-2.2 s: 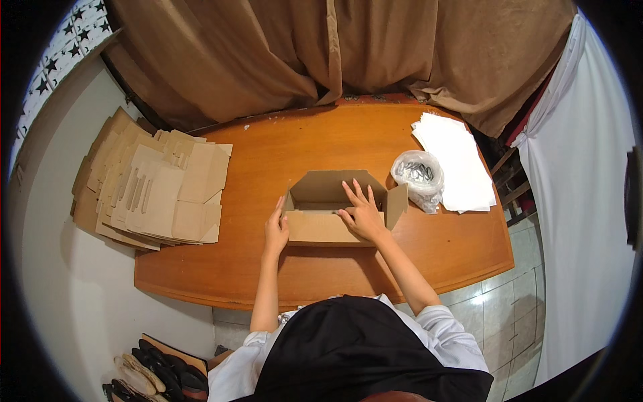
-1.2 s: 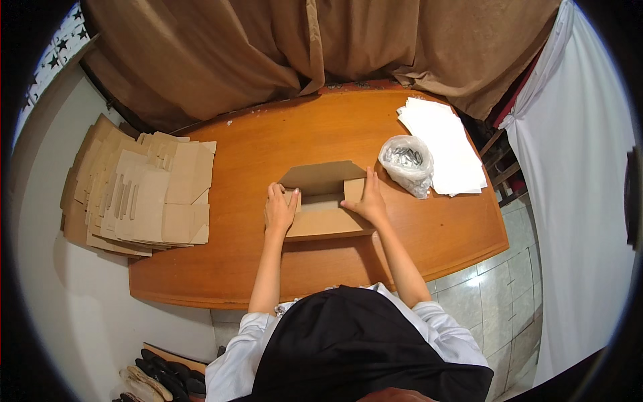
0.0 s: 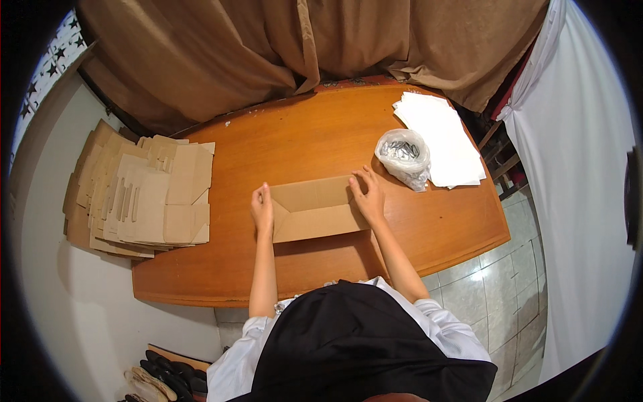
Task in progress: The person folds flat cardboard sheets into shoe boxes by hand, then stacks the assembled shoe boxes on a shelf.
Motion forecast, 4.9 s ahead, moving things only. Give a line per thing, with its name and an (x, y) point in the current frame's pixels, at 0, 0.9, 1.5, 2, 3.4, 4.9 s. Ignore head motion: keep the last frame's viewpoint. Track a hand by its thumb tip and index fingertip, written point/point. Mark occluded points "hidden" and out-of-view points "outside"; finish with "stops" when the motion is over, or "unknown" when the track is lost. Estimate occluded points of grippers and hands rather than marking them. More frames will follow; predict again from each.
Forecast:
brown cardboard shoe box: (316, 208) (317, 195) (317, 195) (324, 186) stops
white tissue paper sheet: (441, 139) (445, 135) (437, 145) (361, 192) (323, 201) (326, 208)
left hand: (267, 187)/(263, 188) (279, 230)/(266, 210) (271, 237)/(272, 222) (309, 214)/(318, 195) (291, 192)/(275, 165) (301, 239)/(313, 212)
right hand: (350, 181)/(356, 174) (438, 185)/(440, 180) (427, 171)/(424, 173) (331, 230)/(325, 225) (357, 182)/(364, 164) (347, 218)/(332, 205)

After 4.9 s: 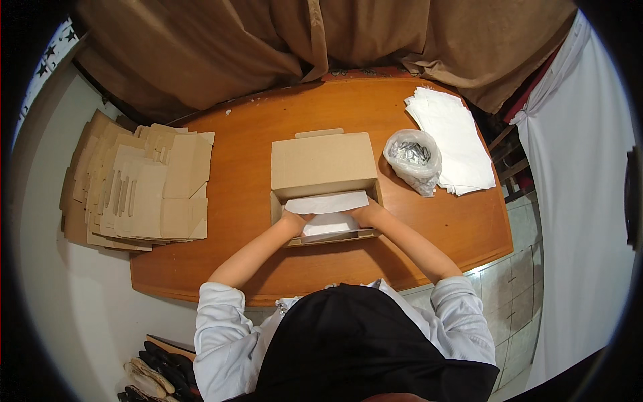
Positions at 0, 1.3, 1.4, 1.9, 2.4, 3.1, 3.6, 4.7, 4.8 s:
small silica gel packet: hidden hidden hidden hidden hidden (413, 159) (421, 150) (312, 216) (320, 222)
left hand: (300, 237)/(314, 210) (319, 238)/(307, 242) (317, 237)/(308, 240) (305, 223)/(308, 209) (307, 221)/(310, 208) (322, 246)/(324, 226) (325, 243)/(325, 224) (318, 218)/(318, 210) (304, 204)/(306, 196)
right hand: (350, 219)/(334, 205) (351, 239)/(351, 235) (352, 235)/(353, 231) (357, 217)/(354, 204) (352, 208)/(350, 203) (411, 163)/(408, 157) (421, 154)/(422, 149) (365, 187)/(372, 163) (378, 187)/(384, 167)

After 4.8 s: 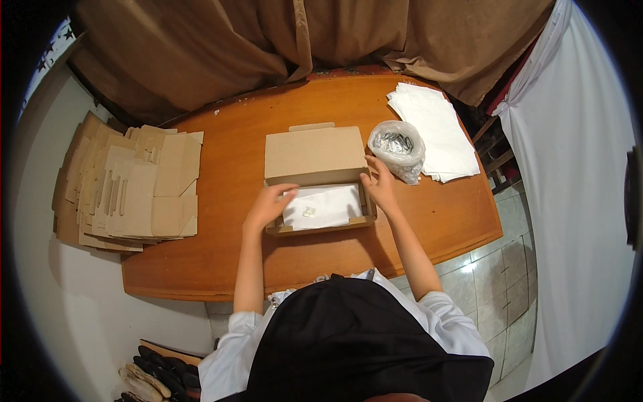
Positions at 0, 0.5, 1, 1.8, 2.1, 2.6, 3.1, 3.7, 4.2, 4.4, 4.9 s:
brown cardboard shoe box: (318, 178) (315, 177) (315, 174) (314, 202) (319, 202) (319, 202) (320, 202) (313, 205) (308, 219) (313, 221) outside
left hand: (291, 195)/(292, 188) (286, 208)/(260, 190) (276, 168)/(257, 163) (310, 234)/(292, 192) (313, 239)/(296, 193) (309, 239)/(296, 193) (311, 243)/(296, 197) (299, 234)/(291, 209) (291, 250)/(272, 238) (320, 266)/(291, 245) outside
right hand: (362, 176)/(367, 156) (353, 198)/(368, 169) (354, 188)/(367, 167) (344, 214)/(347, 185) (340, 231)/(337, 203) (342, 230)/(339, 209) (343, 230)/(340, 213) (342, 245)/(330, 227) (336, 210)/(335, 193) (337, 233)/(344, 204) outside/(258, 372)

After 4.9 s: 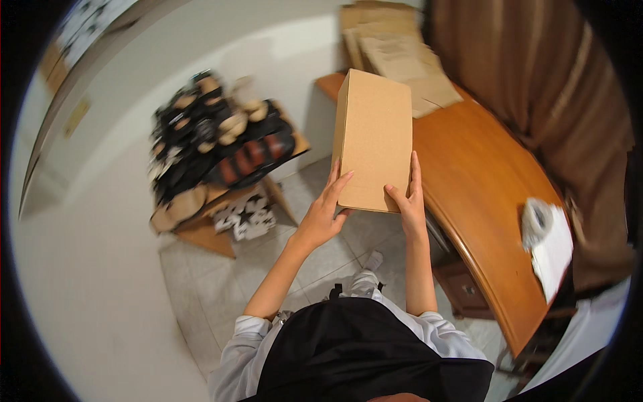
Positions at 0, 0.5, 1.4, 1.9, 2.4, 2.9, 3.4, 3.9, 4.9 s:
brown cardboard shoe box: (374, 142) (127, 164) hidden hidden hidden hidden hidden hidden hidden
left hand: (353, 216)/(348, 169) (151, 233)/(124, 208) unknown
right hand: (388, 185)/(413, 153) (186, 217)/(141, 174) unknown

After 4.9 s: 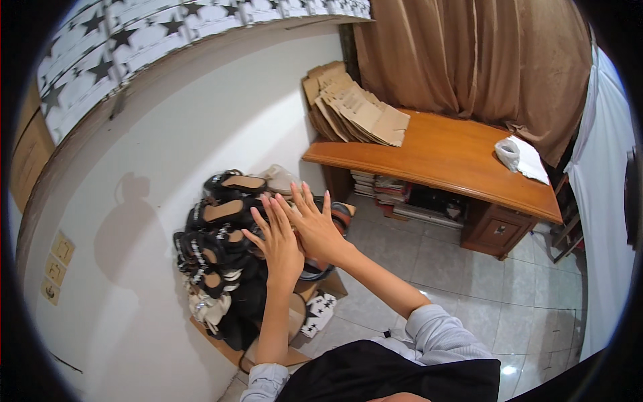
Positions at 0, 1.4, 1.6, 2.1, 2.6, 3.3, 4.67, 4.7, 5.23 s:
brown cardboard shoe box: (387, 126) (387, 126) (385, 125) (390, 126) (421, 133) (458, 147) stops
left hand: (295, 230)/(273, 199) (393, 169)/(387, 152) (390, 168)/(382, 156) (390, 170)/(381, 159) (424, 167)/(421, 155) (452, 175)/(446, 159) (429, 138)/(426, 141) (430, 138)/(427, 142) (443, 150)/(441, 146)
right hand: (296, 227)/(279, 196) (394, 161)/(392, 148) (389, 156)/(392, 145) (393, 156)/(395, 149) (428, 161)/(429, 157) (457, 174)/(453, 173) (472, 155)/(470, 150) stops

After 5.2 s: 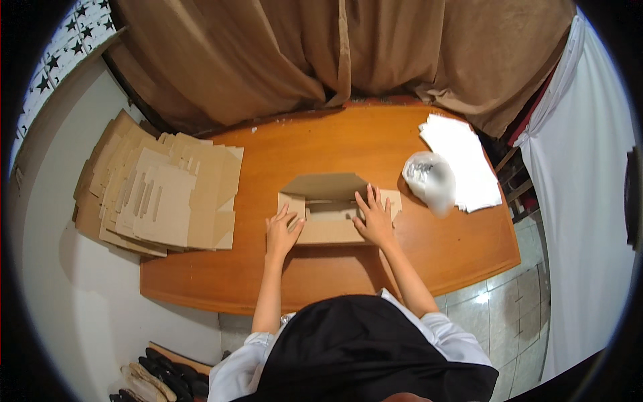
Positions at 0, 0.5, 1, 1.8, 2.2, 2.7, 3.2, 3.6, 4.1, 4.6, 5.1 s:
brown cardboard shoe box: (332, 211) (340, 206) (330, 210) (335, 216) (335, 217) (346, 191) (354, 201) (350, 199) (355, 196) stops
white tissue paper sheet: (463, 162) (463, 162) (463, 162) (463, 162) (463, 162) (463, 162) (463, 162) (463, 162) (463, 162) (462, 163) (458, 175)
left hand: (300, 225)/(295, 214) (309, 213)/(292, 191) (307, 200)/(286, 194) (314, 215)/(295, 193) (314, 207)/(290, 189) (297, 213)/(281, 190) (305, 242)/(302, 241) (305, 241)/(294, 217) (334, 238)/(320, 233) (347, 251)/(343, 242) (348, 255)/(345, 250)
right hand: (357, 219)/(358, 196) (405, 203)/(412, 191) (356, 213)/(377, 180) (359, 205)/(370, 184) (362, 201)/(371, 185) (394, 199)/(396, 200) (396, 230)/(405, 221) (393, 224)/(394, 216) (413, 214)/(411, 210) (457, 208)/(459, 195) (470, 199)/(470, 197)

